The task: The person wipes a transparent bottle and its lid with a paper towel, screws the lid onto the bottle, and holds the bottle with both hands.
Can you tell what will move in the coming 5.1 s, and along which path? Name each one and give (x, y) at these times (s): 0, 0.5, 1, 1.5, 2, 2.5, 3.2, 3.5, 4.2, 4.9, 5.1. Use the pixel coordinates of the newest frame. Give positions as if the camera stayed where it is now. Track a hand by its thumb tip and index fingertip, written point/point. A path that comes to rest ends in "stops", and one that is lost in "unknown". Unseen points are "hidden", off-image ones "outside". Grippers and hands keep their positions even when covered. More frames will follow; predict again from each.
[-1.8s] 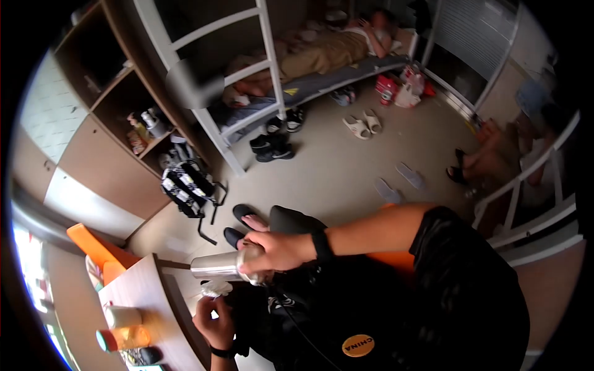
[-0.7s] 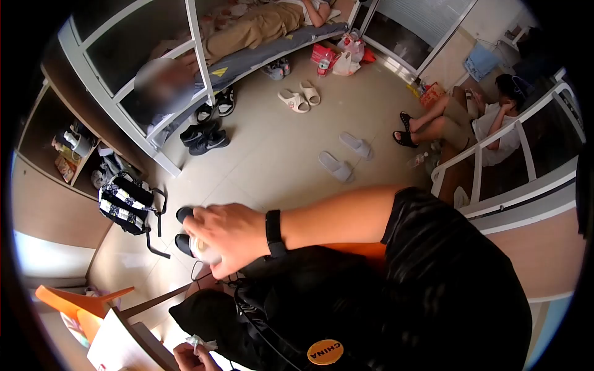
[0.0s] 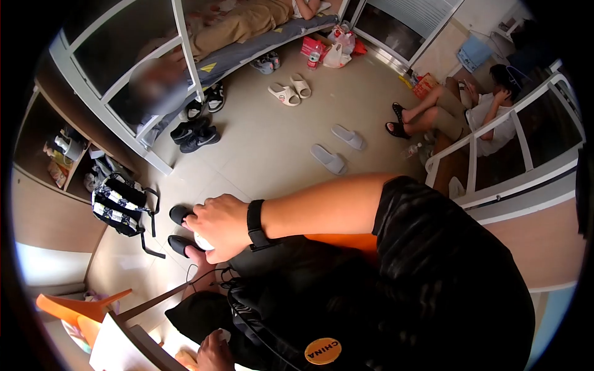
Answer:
transparent bottle with white lid: (203, 242) (205, 248) (207, 255) (206, 254) (206, 255) (206, 256) (205, 257) (206, 256) (208, 247) hidden hidden
right hand: (212, 250)/(206, 223) (209, 255)/(201, 230) (216, 263)/(201, 239) (216, 262)/(203, 240) (211, 266)/(200, 237) (211, 267)/(202, 240) (209, 268)/(201, 240) (209, 266)/(203, 240) (218, 248)/(201, 225) (218, 256)/(220, 246) (215, 254)/(219, 245)

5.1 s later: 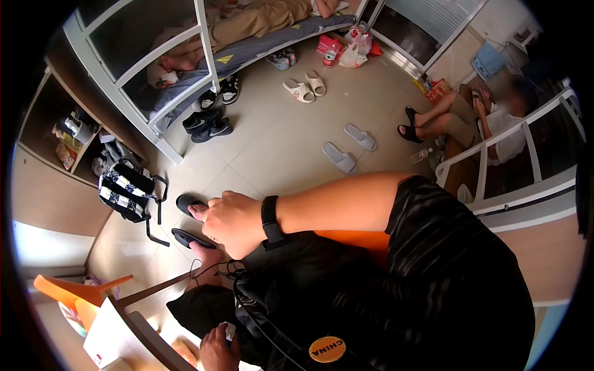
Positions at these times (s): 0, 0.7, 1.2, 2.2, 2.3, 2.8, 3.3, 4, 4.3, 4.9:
right hand: (224, 244)/(229, 234) (218, 238)/(224, 236) (216, 245)/(221, 236) (222, 253)/(227, 241) (221, 253)/(230, 245) (213, 255)/(230, 243) (203, 252)/(237, 236) (217, 234)/(213, 222) (211, 227)/(221, 225) (207, 241)/(226, 226)

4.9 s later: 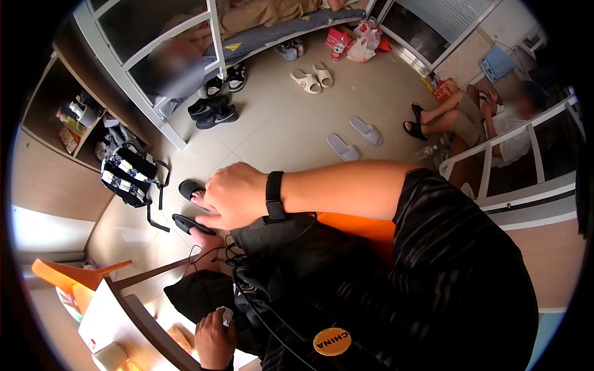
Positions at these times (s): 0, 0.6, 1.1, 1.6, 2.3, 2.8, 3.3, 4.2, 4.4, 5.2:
right hand: (207, 221)/(228, 207) (206, 233)/(219, 217) (209, 218)/(233, 210) (238, 211)/(233, 211) (233, 209)/(228, 209) (240, 205)/(227, 203) (227, 218)/(221, 212) (225, 231)/(214, 223) (222, 227)/(226, 196) (215, 219)/(196, 197)

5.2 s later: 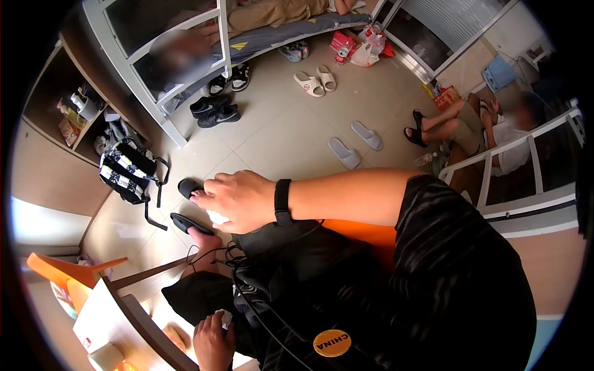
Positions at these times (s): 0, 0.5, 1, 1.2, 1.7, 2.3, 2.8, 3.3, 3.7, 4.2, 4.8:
transparent bottle with white lid: (218, 217) (215, 217) (214, 218) (215, 212) (217, 198) (232, 200) (211, 208) (207, 271) (194, 269) (195, 291) (188, 277)
white paper towel: (226, 318) (228, 318) (227, 320) (225, 321) (225, 321) (225, 321) (221, 319) (187, 304) (183, 316) (187, 343) (193, 320)
left hand: (231, 327)/(224, 315) (233, 328)/(226, 315) (227, 327)/(222, 314) (225, 328)/(221, 315) (226, 326)/(222, 316) (231, 331)/(222, 319) (225, 326)/(219, 313) (209, 324)/(193, 311) (198, 328)/(189, 322) (189, 332)/(179, 333) (184, 324)/(177, 318)
right hand: (220, 221)/(201, 198) (215, 221)/(216, 202) (212, 217)/(200, 198) (223, 203)/(218, 198) (216, 199)/(211, 181) (222, 198)/(212, 184) (203, 189)/(199, 173) (199, 243)/(194, 228) (191, 229)/(186, 218) (210, 267)/(196, 251) (208, 266)/(196, 246)

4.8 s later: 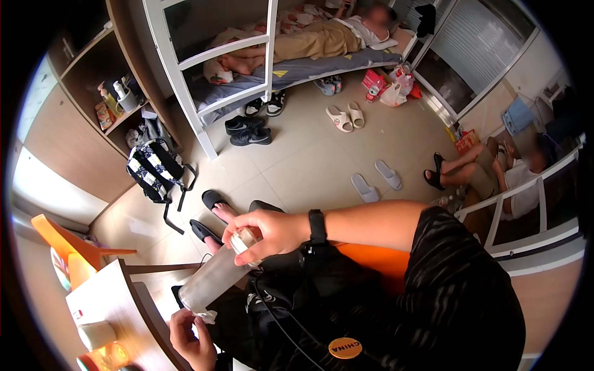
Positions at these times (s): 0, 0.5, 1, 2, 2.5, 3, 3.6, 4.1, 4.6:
transparent bottle with white lid: (217, 274) (218, 279) (222, 286) (232, 306) (223, 299) (222, 279) (220, 279) (218, 276) (219, 284)
white paper towel: (206, 316) (204, 318) (191, 325) (199, 312) (191, 323) (190, 314) (191, 315) (189, 312) (185, 313)
right hand: (241, 266)/(229, 248) (244, 269)/(225, 251) (247, 271)/(227, 258) (251, 285)/(232, 275) (252, 280)/(229, 262) (239, 260)/(225, 243) (241, 254)/(224, 243) (239, 257)/(225, 244) (241, 257)/(225, 248)

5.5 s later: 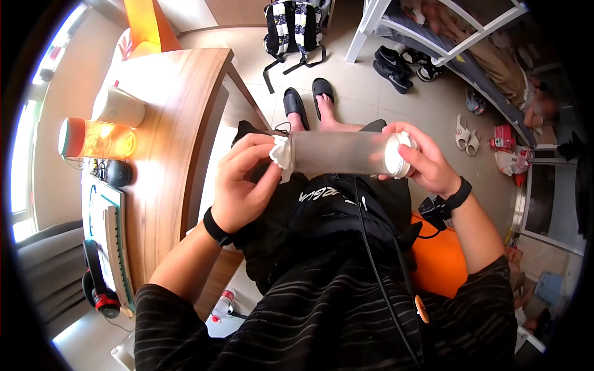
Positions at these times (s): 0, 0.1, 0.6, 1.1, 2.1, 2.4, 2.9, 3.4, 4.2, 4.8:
transparent bottle with white lid: (347, 153) (345, 156) (347, 152) (348, 156) (353, 150) (347, 152) (354, 147) (346, 153) (346, 165) (344, 175)
white paper towel: (281, 154) (277, 150) (281, 153) (281, 154) (289, 159) (293, 160) (292, 164) (283, 164) (292, 168) (294, 181)
left hand: (279, 165)/(284, 151) (277, 161)/(280, 146) (277, 162)/(281, 147) (277, 161)/(286, 146) (285, 172)/(290, 161) (286, 171)/(291, 160) (287, 168)/(284, 158) (275, 158)/(272, 155) (273, 154)/(271, 146) (290, 167)/(286, 152)
right hand: (402, 143)/(384, 131) (405, 146)/(385, 131) (398, 148)/(383, 130) (414, 126)/(381, 136) (409, 123)/(386, 132) (383, 157)/(378, 135) (383, 153)/(381, 130) (386, 158)/(379, 132) (393, 167)/(379, 138) (393, 177)/(374, 143)

